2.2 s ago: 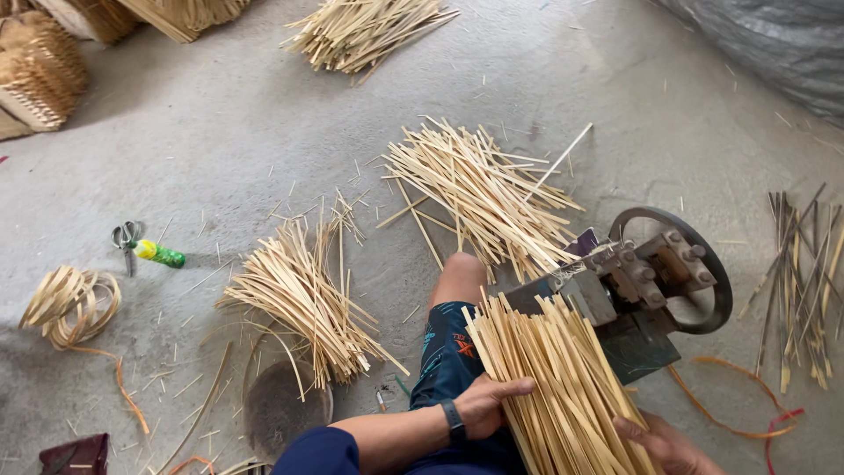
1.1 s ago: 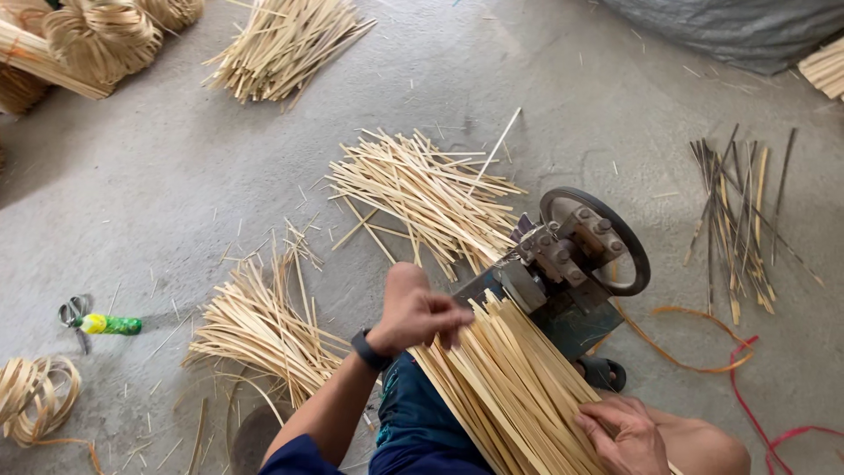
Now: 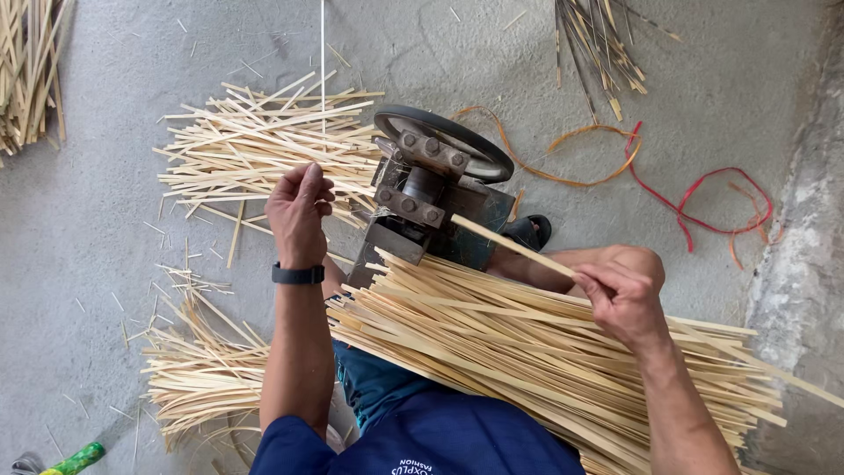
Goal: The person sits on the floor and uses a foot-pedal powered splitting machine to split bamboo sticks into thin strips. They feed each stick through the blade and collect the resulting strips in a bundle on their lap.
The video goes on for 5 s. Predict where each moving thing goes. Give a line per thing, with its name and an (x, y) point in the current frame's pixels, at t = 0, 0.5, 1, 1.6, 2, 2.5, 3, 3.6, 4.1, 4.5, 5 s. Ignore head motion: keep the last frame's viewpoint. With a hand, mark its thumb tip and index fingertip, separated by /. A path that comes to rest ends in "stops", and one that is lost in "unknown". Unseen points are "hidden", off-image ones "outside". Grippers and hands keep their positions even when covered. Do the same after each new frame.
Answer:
small bunch of thin bamboo strips: hidden hidden hidden hidden (276, 123) (225, 130) (284, 107) (260, 116) (270, 114) (284, 111) (270, 118)
flat bamboo strip: (633, 301) (461, 221) (209, 109) (270, 114) hidden hidden hidden hidden hidden hidden hidden
flat bamboo strip: hidden hidden hidden (533, 244) (276, 125) hidden hidden hidden hidden hidden hidden
flat bamboo strip: hidden hidden hidden hidden hidden (643, 284) (520, 239) hidden hidden hidden hidden
flat bamboo strip: hidden hidden hidden hidden hidden hidden hidden hidden (641, 276) (535, 244) (200, 107)
left hand: (315, 169)/(317, 169) (348, 155)/(352, 148) (318, 139)/(331, 139) (335, 148)/(343, 151) (337, 144)/(350, 145) (268, 142)/(292, 139) (345, 148)/(353, 149) (316, 150)/(329, 154) (326, 151)/(332, 155) (339, 149)/(346, 151) (318, 144)/(331, 146)
right hand: (576, 278)/(577, 269) (516, 245)/(516, 234) (543, 310)/(541, 303) (537, 252)/(536, 235) (527, 295)/(530, 279) (597, 279)/(593, 272) (528, 252)/(528, 233) (545, 280)/(543, 278) (563, 247)/(564, 242) (524, 254)/(526, 236) (569, 274)/(571, 266)

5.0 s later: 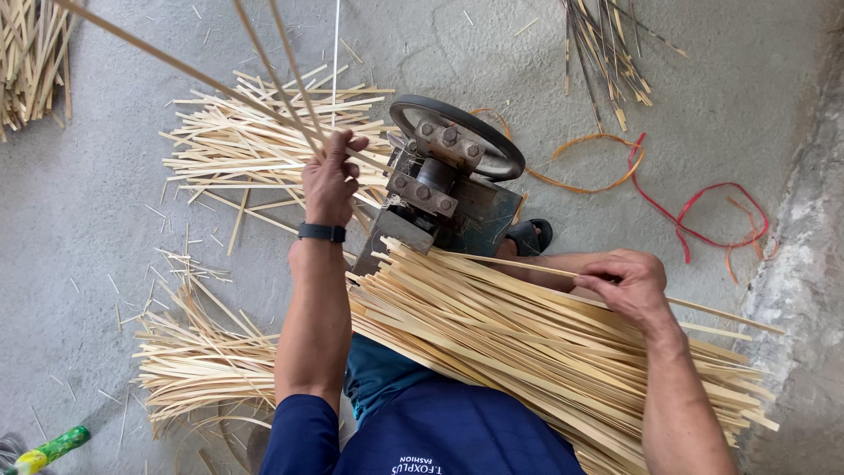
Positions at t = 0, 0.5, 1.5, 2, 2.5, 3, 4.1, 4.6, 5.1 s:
small bunch of thin bamboo strips: (290, 106) (267, 111) (238, 108) (280, 115) (334, 114) (264, 104) (321, 110) (249, 109) (308, 112)
flat bamboo strip: (607, 281) (588, 267) (206, 90) hidden hidden hidden hidden hidden hidden
flat bamboo strip: hidden hidden hidden (644, 285) (389, 168) (199, 92) hidden hidden hidden
flat bamboo strip: hidden hidden hidden hidden hidden (612, 297) (382, 166) (196, 89) hidden
flat bamboo strip: hidden hidden hidden hidden hidden hidden hidden (622, 291) (549, 250)
left hand: (335, 133)/(348, 137) (316, 137)/(328, 141) (294, 128)/(317, 129) (322, 134)/(336, 139) (359, 140)/(367, 148) (296, 124)/(311, 129) (356, 137)/(365, 145) (284, 124)/(298, 127) (357, 143)/(356, 149)
right hand: (575, 279)/(577, 271) (573, 266)/(574, 256) (564, 302)/(568, 288) (619, 284)/(624, 274) (558, 289)/(564, 273) (580, 282)/(583, 269) (554, 289)/(559, 270) (603, 288)/(601, 281) (551, 257)/(553, 243)

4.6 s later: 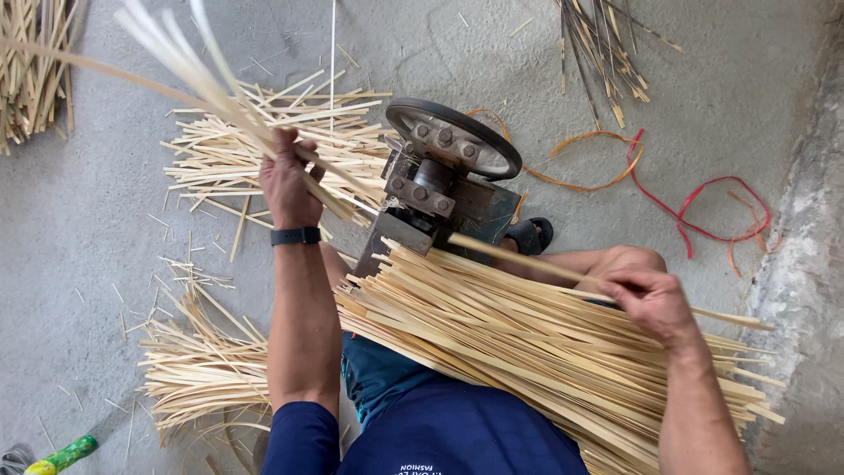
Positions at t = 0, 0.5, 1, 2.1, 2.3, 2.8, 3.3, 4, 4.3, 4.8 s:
small bunch of thin bamboo strips: (244, 119) (303, 119) (292, 109) (303, 117) (309, 113) (269, 114) (273, 115) (311, 122) (296, 123) (290, 124)
flat bamboo strip: (620, 289) (546, 250) (239, 88) hidden hidden hidden hidden hidden hidden hidden
flat bamboo strip: hidden hidden hidden (556, 255) (458, 212) hidden hidden hidden hidden hidden
flat bamboo strip: hidden hidden hidden hidden hidden (646, 309) (649, 288) (343, 143) hidden hidden
flat bamboo strip: hidden hidden hidden hidden hidden hidden hidden hidden (607, 274) (640, 276)
left hand: (279, 132)/(293, 135) (352, 149)/(352, 155) (329, 133)/(340, 140) (353, 148)/(355, 149) (351, 144)/(359, 150) (309, 139)/(322, 143) (321, 144)/(327, 150) (348, 146)/(354, 150) (334, 143)/(341, 147) (333, 145)/(338, 149)
right hand: (602, 286)/(599, 280) (548, 257)/(550, 243) (552, 295)/(551, 288) (552, 263)/(552, 245) (555, 295)/(571, 281) (575, 298)/(576, 294) (605, 272)/(602, 265) (553, 274)/(559, 256) (595, 281)/(597, 267) (590, 261)/(595, 254)

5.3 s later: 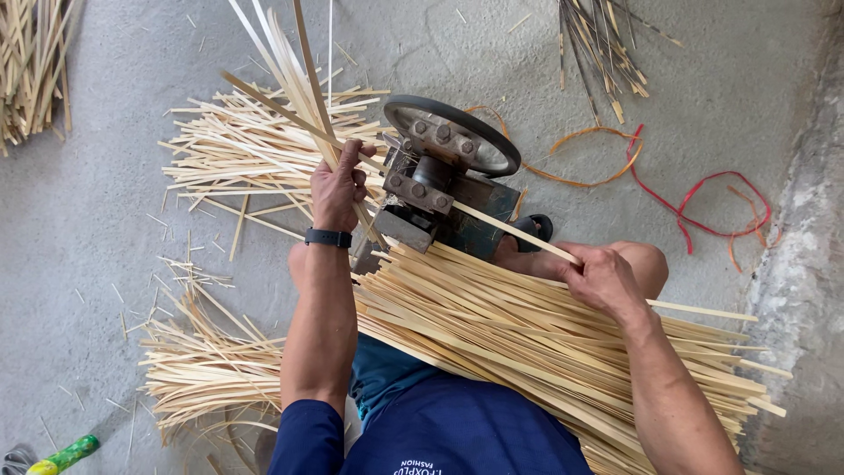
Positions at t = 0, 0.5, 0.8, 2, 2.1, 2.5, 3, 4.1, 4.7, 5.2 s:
small bunch of thin bamboo strips: (310, 116) (279, 110) (270, 119) (230, 131) (229, 131) (244, 139) (309, 120) (301, 114) (282, 107) (287, 120)
flat bamboo strip: (396, 175) (204, 90) hidden hidden hidden hidden hidden hidden hidden hidden
flat bamboo strip: hidden (614, 292) (570, 254) hidden hidden hidden hidden hidden hidden hidden
flat bamboo strip: hidden hidden hidden hidden hidden (649, 278) (479, 212) hidden hidden hidden
flat bamboo strip: hidden hidden hidden hidden hidden hidden hidden (520, 230) (220, 95) hidden
flat bamboo strip: hidden hidden hidden hidden hidden hidden hidden hidden (615, 273) (566, 247)
left hand: (352, 140)/(363, 151) (313, 125)/(327, 129) (307, 133)/(322, 139) (262, 140)/(275, 152) (269, 146)/(279, 159) (283, 148)/(297, 157) (358, 145)/(361, 144) (354, 142)/(354, 145) (312, 126)/(324, 131) (335, 145)/(336, 147)
right hand: (557, 265)/(553, 246) (577, 272)/(577, 262) (557, 251)/(552, 240) (567, 295)/(569, 283) (574, 294)/(574, 283) (609, 264)/(612, 253) (552, 253)/(556, 238) (546, 245)/(547, 240) (593, 273)/(594, 265) (547, 257)/(550, 233)

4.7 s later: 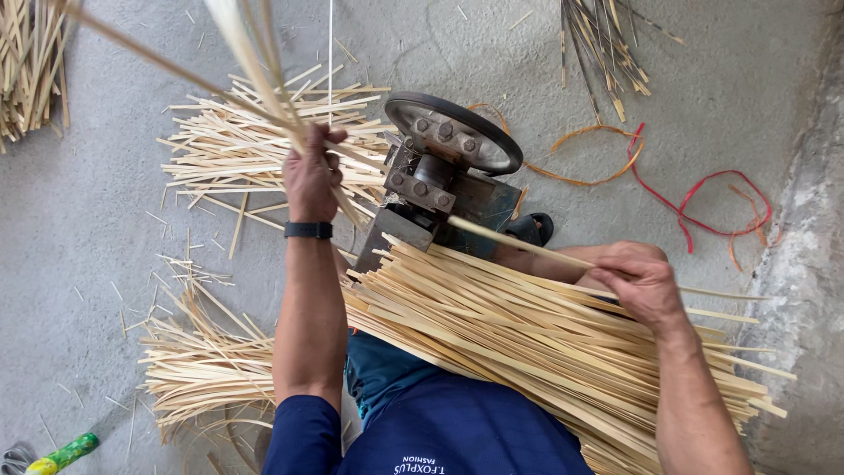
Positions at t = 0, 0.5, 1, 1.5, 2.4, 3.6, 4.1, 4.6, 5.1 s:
small bunch of thin bamboo strips: (280, 106) (285, 119) (309, 111) (227, 121) (318, 111) (298, 112) (281, 109) (235, 103) (287, 150)
flat bamboo strip: (613, 272) (564, 246) (236, 87) hidden hidden hidden hidden hidden hidden
flat bamboo strip: hidden hidden hidden (632, 289) (325, 131) hidden hidden hidden hidden
flat bamboo strip: hidden hidden hidden hidden hidden (562, 250) (287, 118) (289, 156) (426, 185)
left hand: (310, 124)/(322, 130) (334, 144)/(335, 146) (346, 133)/(360, 143) (279, 133)/(289, 138) (351, 128)/(358, 136) (349, 143)/(346, 143) (326, 128)/(334, 137) (270, 114)/(296, 125) (303, 265)/(323, 270)
right hand: (591, 272)/(593, 264) (545, 256)/(549, 232) (559, 283)/(557, 277) (607, 283)/(605, 273) (550, 274)/(551, 260) (550, 249)/(553, 235) (550, 290)/(553, 281) (533, 234)/(538, 208) (519, 135)/(532, 126)

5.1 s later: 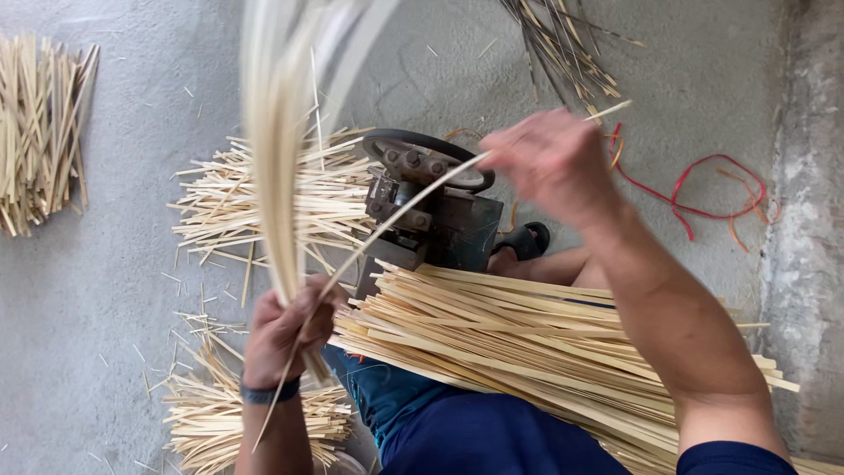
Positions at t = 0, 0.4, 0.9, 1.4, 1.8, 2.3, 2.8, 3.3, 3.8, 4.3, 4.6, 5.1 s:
small bunch of thin bamboo strips: (280, 198) (269, 215) (451, 173) (173, 204) (225, 205) (229, 202) (276, 169) (291, 165) (296, 172) (280, 176) (288, 169) (298, 165)
flat bamboo strip: (402, 211) (378, 236) (513, 250) (623, 266) (504, 243) hidden hidden hidden hidden hidden hidden hidden
flat bamboo strip: hidden hidden hidden hidden hidden (596, 277) (623, 268) (528, 252) hidden hidden hidden hidden
flat bamboo strip: hidden hidden hidden hidden hidden hidden hidden hidden hidden (618, 286) (623, 268) (329, 186)
left hand: (302, 298)/(321, 301) (322, 296)/(336, 297) (433, 311)/(436, 305) (233, 234)/(254, 227) (270, 240)/(285, 236) (271, 232)/(286, 229) (318, 186)/(323, 190) (337, 185)/(333, 182) (336, 185)/(338, 185) (318, 185)/(322, 187) (329, 186)/(331, 185) (336, 179)/(343, 183)
right hand: (475, 157)/(486, 147) (526, 187)/(546, 152) (496, 286)/(499, 237) (588, 262)/(595, 252) (529, 265)/(536, 248) (568, 276)/(568, 273) (549, 261)/(555, 250) (516, 254)/(518, 246) (537, 290)/(536, 287) (591, 290)/(589, 281) (575, 265)/(581, 254) (541, 288)/(541, 267)

